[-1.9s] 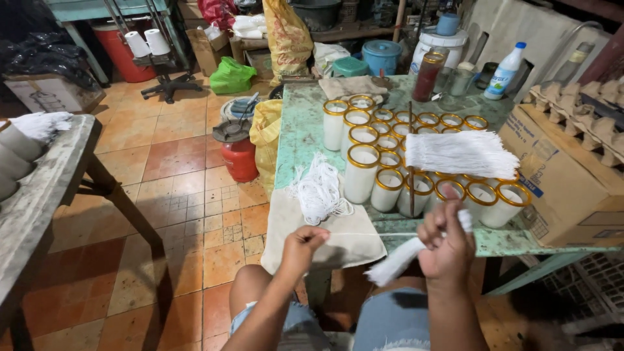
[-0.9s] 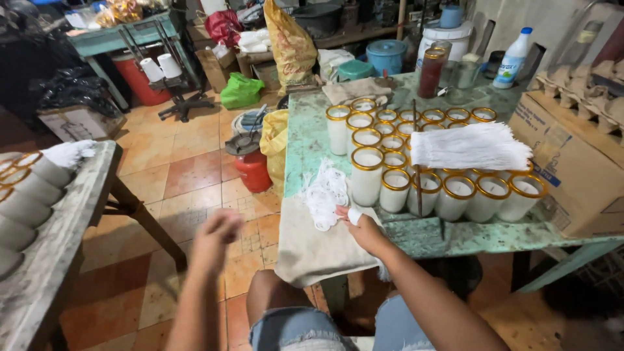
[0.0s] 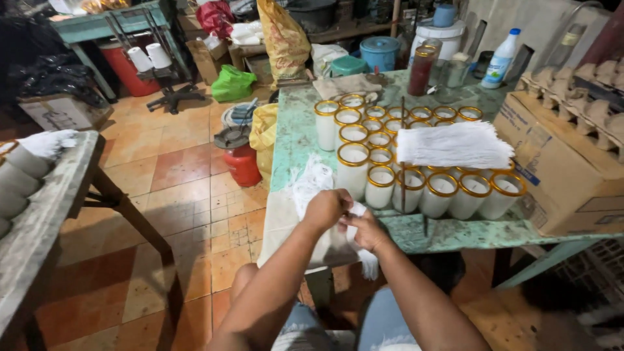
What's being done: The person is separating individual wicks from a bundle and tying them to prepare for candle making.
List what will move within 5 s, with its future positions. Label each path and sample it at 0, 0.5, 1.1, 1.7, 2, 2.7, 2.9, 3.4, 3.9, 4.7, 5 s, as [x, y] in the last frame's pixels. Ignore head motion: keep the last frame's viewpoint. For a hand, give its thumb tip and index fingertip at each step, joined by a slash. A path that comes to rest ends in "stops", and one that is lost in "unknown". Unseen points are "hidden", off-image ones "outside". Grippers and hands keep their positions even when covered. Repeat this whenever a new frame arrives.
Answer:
bundle of tied white wicks: [359, 239] [362, 248] [357, 249] [362, 250] [362, 252] [362, 248] [361, 248] [332, 212] [343, 240] [331, 249] [343, 242]
single white wick: [348, 211] [314, 225] [318, 227] [310, 236] [314, 232] [306, 217] [283, 220] [299, 219] [318, 218] [319, 216] [323, 217]
left hand: [349, 205]/[351, 202] [287, 223]/[287, 220] [288, 240]/[287, 237] [265, 265]/[267, 261] [269, 246]/[270, 243] [262, 231]/[259, 231] [245, 231]/[242, 232] [293, 202]/[299, 200] [316, 221]/[317, 219] [314, 216]/[312, 213] [318, 222]/[317, 219]
right hand: [340, 217]/[341, 206] [346, 205]/[348, 208] [350, 203]/[346, 208] [366, 196]/[365, 206] [368, 195]/[368, 207] [368, 197]/[364, 203] [356, 201]/[352, 202] [311, 216]/[315, 211] [321, 217]/[321, 214] [321, 218]/[321, 216] [331, 218]/[328, 216]

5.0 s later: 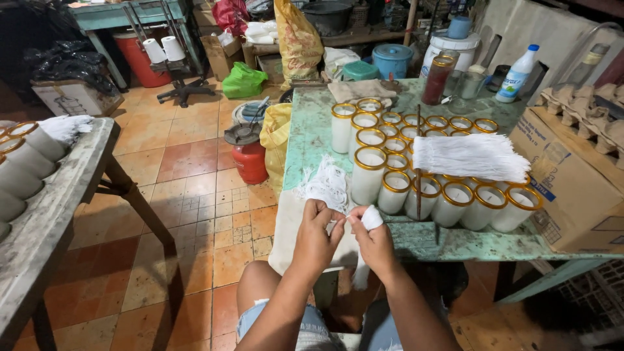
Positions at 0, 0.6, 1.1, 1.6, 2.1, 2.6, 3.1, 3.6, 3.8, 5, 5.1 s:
bundle of tied white wicks: [365, 244] [363, 244] [357, 267] [423, 249] [389, 223] [361, 224] [342, 243] [348, 245] [363, 246] [375, 258] [382, 259]
single white wick: hidden hidden hidden hidden [354, 213] [336, 226] [237, 238] hidden hidden [347, 232] [346, 237]
left hand: [343, 222]/[342, 219] [348, 221]/[348, 218] [355, 222]/[354, 217] [337, 234]/[335, 233] [349, 219]/[347, 220] [333, 218]/[334, 217] [176, 251]/[180, 253] [239, 197]/[246, 199] [303, 195]/[306, 195] [328, 230]/[330, 232] [311, 233]/[315, 233]
right hand: [354, 218]/[351, 217] [359, 214]/[356, 217] [347, 241]/[347, 245] [443, 203]/[445, 178] [371, 218]/[379, 202] [340, 227]/[343, 199] [327, 224]/[328, 202] [337, 220]/[343, 202] [350, 209]/[350, 193] [369, 219]/[370, 218] [379, 221]/[379, 221]

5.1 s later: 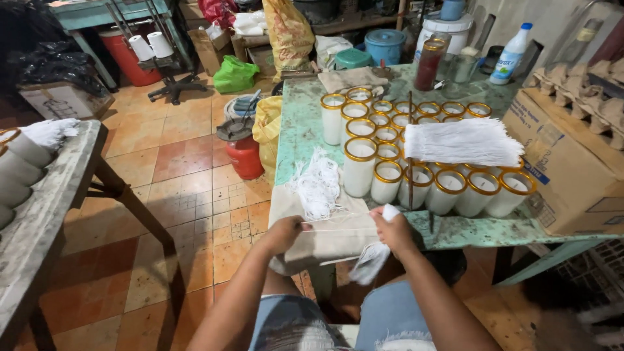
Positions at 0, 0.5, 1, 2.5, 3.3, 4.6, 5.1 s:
bundle of tied white wicks: [376, 250] [382, 247] [382, 247] [355, 234] [349, 233] [340, 261] [443, 208]
single white wick: [339, 229] [328, 228] [333, 230] [335, 209] [333, 206] [338, 222] hidden
left hand: [304, 228]/[308, 228] [280, 226]/[280, 223] [288, 230]/[287, 228] [336, 212]/[336, 210] [329, 208]/[331, 204] [342, 214]/[342, 208] [334, 224]/[336, 222]
right hand: [372, 212]/[372, 212] [381, 207]/[380, 208] [383, 208]/[382, 210] [337, 208]/[337, 208] [341, 211]/[338, 210] [330, 246]/[334, 244] [439, 195]/[441, 177]

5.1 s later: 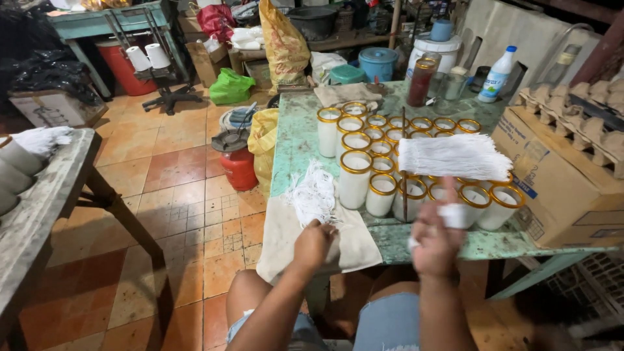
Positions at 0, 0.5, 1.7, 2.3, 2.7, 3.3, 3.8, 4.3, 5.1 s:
bundle of tied white wicks: [439, 219] [334, 239] [348, 235] [367, 262] [375, 267] [372, 272] [372, 271] [372, 268] [380, 244]
single white wick: hidden hidden hidden [337, 234] [319, 242] [319, 239] [322, 241] [343, 236] [334, 227]
left hand: [330, 234]/[332, 233] [276, 224]/[280, 224] [311, 239]/[311, 235] [321, 236]/[323, 241] [272, 237]/[271, 234] [259, 234]/[260, 232] [271, 239]/[271, 238] [308, 236]/[309, 233] [263, 229]/[261, 226]
right hand: [434, 206]/[436, 189] [317, 246]/[317, 231] [327, 247]/[326, 228] [355, 225]/[355, 226] [378, 221]/[376, 227] [386, 219]/[381, 221] [387, 218]/[382, 218] [386, 217]/[381, 217] [368, 221]/[369, 221]

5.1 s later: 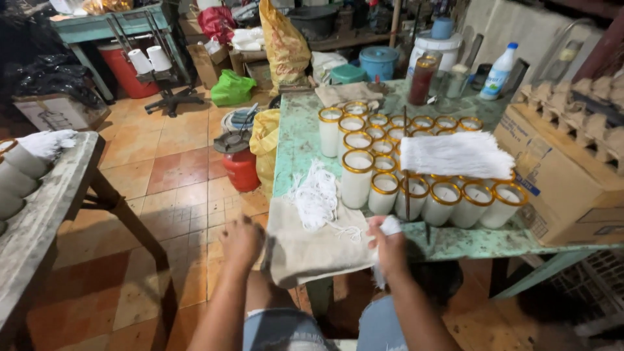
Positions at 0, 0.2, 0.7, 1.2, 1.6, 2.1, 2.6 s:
bundle of tied white wicks: [384, 244] [359, 234] [364, 248] [348, 271] [363, 255] [364, 249] [355, 265]
single white wick: [338, 227] [336, 224] [347, 227] [340, 227] [347, 230] [349, 229] [330, 249]
left hand: [267, 230]/[265, 227] [321, 221]/[328, 213] [341, 231]/[340, 232] [337, 226]/[336, 222] [346, 231]/[343, 229] [346, 230]/[345, 227] [344, 239]/[346, 238]
right hand: [372, 220]/[373, 220] [343, 231]/[343, 229] [355, 228]/[352, 229] [345, 230]/[345, 228] [352, 230]/[351, 227] [361, 221]/[358, 226] [337, 269]/[327, 257]

